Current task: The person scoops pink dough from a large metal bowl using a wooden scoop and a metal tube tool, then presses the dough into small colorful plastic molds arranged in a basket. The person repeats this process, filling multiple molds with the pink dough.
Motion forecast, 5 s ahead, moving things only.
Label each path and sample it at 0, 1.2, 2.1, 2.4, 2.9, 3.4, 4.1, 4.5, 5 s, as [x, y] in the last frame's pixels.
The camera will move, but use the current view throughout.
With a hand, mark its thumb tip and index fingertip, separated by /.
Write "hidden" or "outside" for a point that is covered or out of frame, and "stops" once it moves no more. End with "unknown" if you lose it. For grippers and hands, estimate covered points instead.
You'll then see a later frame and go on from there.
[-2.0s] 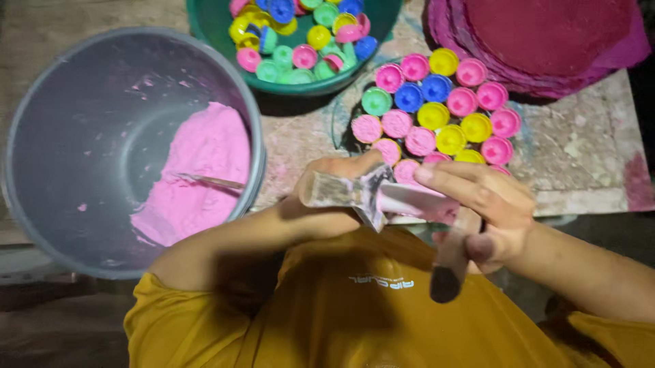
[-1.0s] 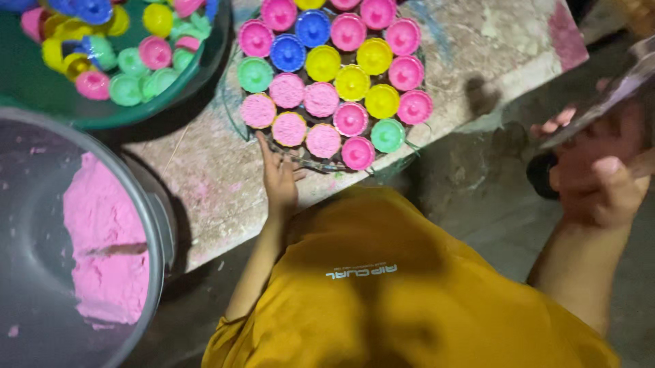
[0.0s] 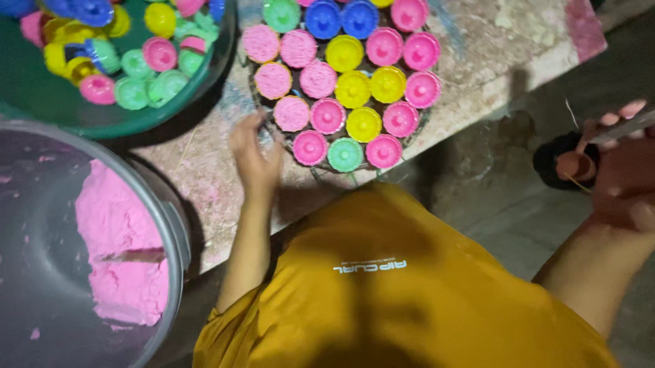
wooden dough press with brass tube: [626, 131] [341, 121] [307, 84] [325, 76] [328, 72] [339, 63] [383, 47] [335, 132] [313, 142]
left hand: [282, 139]/[264, 115] [211, 79]/[226, 46] [187, 18]/[206, 25] [208, 19]/[227, 22] [210, 9]/[231, 11] outside [307, 134]/[309, 102] [192, 87]/[239, 54] [196, 108]/[225, 119]
right hand: outside/[640, 130] [425, 127]/[402, 158] [354, 110]/[372, 128] [368, 97]/[397, 133] [369, 93]/[396, 125] [379, 90]/[396, 111] [429, 95]/[398, 86] [400, 126]/[390, 163] [353, 147]/[374, 160]

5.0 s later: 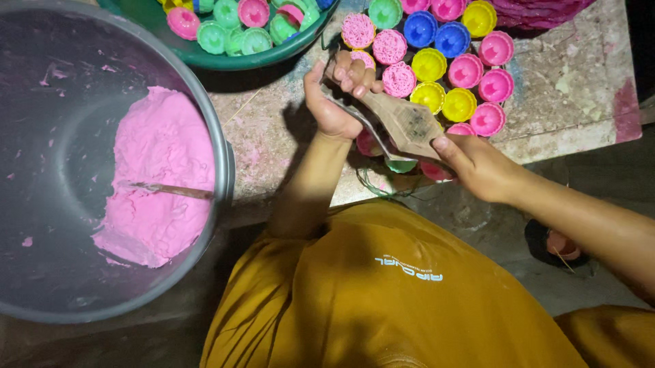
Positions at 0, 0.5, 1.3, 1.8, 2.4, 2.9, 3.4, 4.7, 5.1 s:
wooden dough press with brass tube: [404, 125] [397, 123] [412, 115] [424, 105] [472, 93] [493, 107] [494, 106] [353, 323] [200, 339]
left hand: [317, 61]/[337, 79] [317, 60]/[333, 78] [330, 39]/[347, 63] [333, 54]/[377, 70] [368, 163]/[375, 151] [377, 160]/[378, 156] [344, 151]/[357, 126] [337, 323]/[344, 304] [151, 331]/[175, 311]
right hand: [438, 141]/[439, 160] [428, 139]/[430, 164] [445, 128]/[447, 146] [460, 122]/[462, 141] [506, 127]/[465, 129] [522, 150]/[477, 141] [518, 146]/[471, 142] [413, 350]/[403, 278] [270, 358]/[297, 303]

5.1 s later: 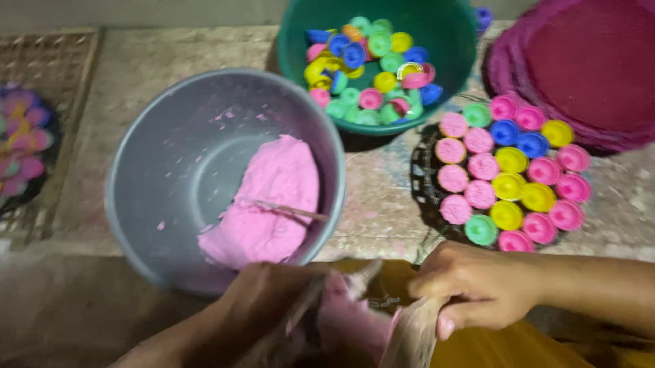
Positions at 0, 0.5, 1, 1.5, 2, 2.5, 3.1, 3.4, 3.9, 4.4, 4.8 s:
wooden dough press with brass tube: [363, 322] [197, 233] [136, 256] [134, 257] [163, 243] [206, 223] [189, 223] [196, 217] [175, 207] [172, 197] [149, 190]
thin wooden dough spatula: [287, 211] [269, 196] [250, 181] [265, 184] [283, 188] [257, 207] [244, 208] [259, 199] [187, 175] [222, 176] [262, 201]
left hand: [321, 307]/[333, 299] [200, 258]/[232, 253] [159, 243]/[139, 237] [160, 245]/[128, 235] [195, 238]/[143, 206] [227, 223]/[227, 213] [226, 207]/[214, 188] [227, 215]/[198, 177] [194, 194]/[161, 173] [188, 183]/[156, 162] [180, 195]/[190, 191]
right hand: [442, 341]/[448, 311] [244, 147]/[218, 129] [253, 177]/[239, 180] [258, 239]/[258, 232] [277, 193]/[268, 191] [290, 217]/[255, 201] [280, 212]/[232, 195] [258, 215]/[250, 206] [230, 206]/[187, 183] [237, 199]/[221, 183] [265, 191]/[247, 168]

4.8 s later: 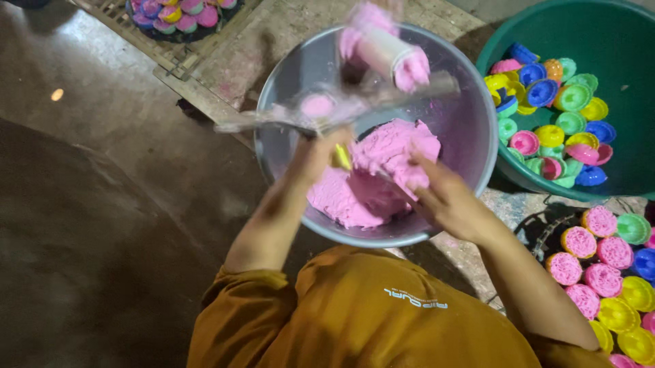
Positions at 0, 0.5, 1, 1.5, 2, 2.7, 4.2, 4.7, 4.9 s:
wooden dough press with brass tube: [325, 110] [560, 287] outside outside outside outside [621, 312] [649, 311] [637, 314]
thin wooden dough spatula: [389, 179] [395, 193] [401, 207] stops
round wire tray of colorful molds: [609, 286] [609, 286] [609, 286] [609, 286] [604, 316] [641, 325] stops
left hand: [346, 132]/[352, 133] [519, 304]/[531, 266] outside [539, 273]/[555, 242] [566, 243]/[592, 232] [639, 260]/outside [593, 209]/[598, 223] [627, 203]/[633, 219] [611, 220]/[631, 238]
right hand: [423, 178]/[421, 148] outside outside outside outside outside [641, 351]/outside outside outside/[624, 354]

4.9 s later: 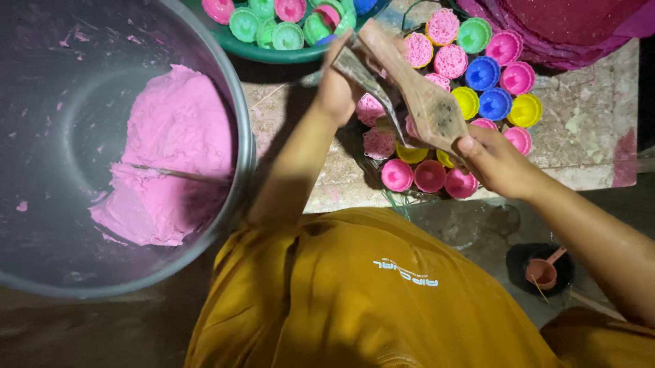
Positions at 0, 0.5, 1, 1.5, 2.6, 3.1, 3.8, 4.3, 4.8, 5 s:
wooden dough press with brass tube: [428, 112] [473, 103] [460, 136] [452, 132] [461, 125] [506, 113] [407, 294] [238, 329] [41, 215] [27, 210]
thin wooden dough spatula: [184, 175] [184, 175] [184, 175] [184, 175] [184, 175] [184, 175] [184, 175] [184, 175] [161, 171] [152, 169]
left hand: [359, 39]/[390, 42] [360, 140]/[375, 111] [390, 48]/[410, 74] [393, 50]/[402, 74] [390, 44]/[422, 59] [412, 157]/[411, 107] [366, 269]/[386, 255] [192, 299]/[209, 276] [83, 258]/[125, 222] [77, 216]/[51, 200]
right hand: [463, 139]/[444, 149] [505, 140]/[470, 146] [500, 155]/[490, 193] [480, 153]/[476, 170] [493, 149]/[485, 171] [534, 150]/[501, 154] [477, 293]/[451, 233] [306, 325]/[320, 281] [66, 95]/outside [166, 181]/[165, 150]

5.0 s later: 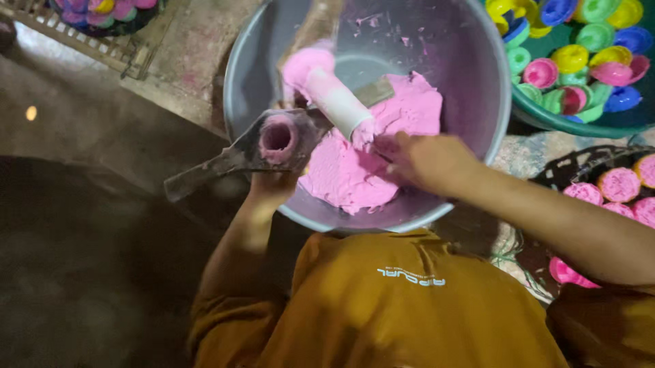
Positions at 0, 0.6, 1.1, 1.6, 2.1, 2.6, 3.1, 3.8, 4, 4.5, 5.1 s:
wooden dough press with brass tube: [285, 135] [257, 157] [254, 140] [431, 164] [516, 185] [537, 181] [509, 167] [526, 168] [493, 136] [447, 107] outside
thin wooden dough spatula: [381, 153] [377, 169] [374, 183] [565, 185] [638, 250] outside outside [628, 146] [536, 187] [510, 176] [448, 215]
left hand: [308, 158]/[302, 136] [278, 155]/[271, 140] [280, 153]/[277, 129] [469, 167]/[482, 101] [530, 215]/[534, 187] [571, 197]/[582, 156] [545, 199]/[566, 136] [573, 162]/[586, 82] [537, 123]/[524, 45] [487, 97]/[429, 33] [619, 292]/[629, 262]
right hand: [392, 170]/[400, 145] [324, 151]/[335, 143] [386, 190]/[366, 187] [637, 214]/[600, 184] outside outside outside [645, 221]/outside [562, 234]/[561, 200] [541, 220]/[526, 189] outside

